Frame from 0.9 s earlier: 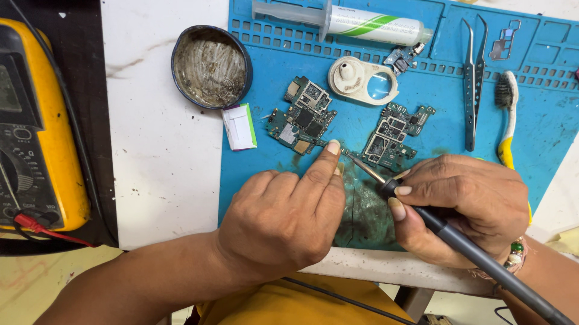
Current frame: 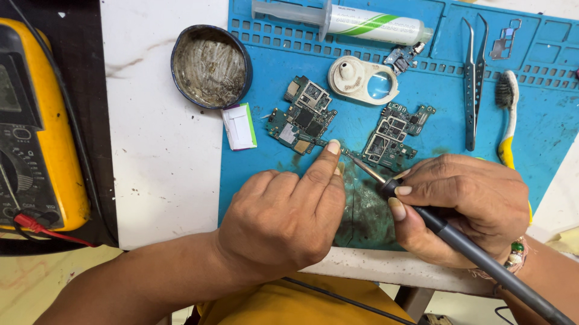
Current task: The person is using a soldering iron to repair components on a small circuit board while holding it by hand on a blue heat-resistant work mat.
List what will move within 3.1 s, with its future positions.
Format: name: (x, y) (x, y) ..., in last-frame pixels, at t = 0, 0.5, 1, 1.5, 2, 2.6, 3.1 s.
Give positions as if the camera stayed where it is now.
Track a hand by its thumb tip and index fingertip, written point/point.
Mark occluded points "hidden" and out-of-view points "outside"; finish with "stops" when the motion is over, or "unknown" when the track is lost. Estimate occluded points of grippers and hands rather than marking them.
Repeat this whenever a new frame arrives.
grey and black soldering iron: (452, 237) (453, 237) (453, 238) (453, 237) (454, 237) (455, 237) (481, 244)
left hand: (331, 180)/(319, 180) (332, 180)/(320, 178) (331, 181)/(319, 180) (331, 180)/(319, 178) (330, 179)/(318, 180) (330, 180)/(318, 181) (338, 184)/(330, 177)
right hand: (395, 193)/(408, 187) (394, 194)/(408, 188) (394, 195)/(408, 188) (395, 194)/(408, 188) (397, 193)/(411, 187) (398, 192)/(412, 187) (410, 195)/(426, 172)

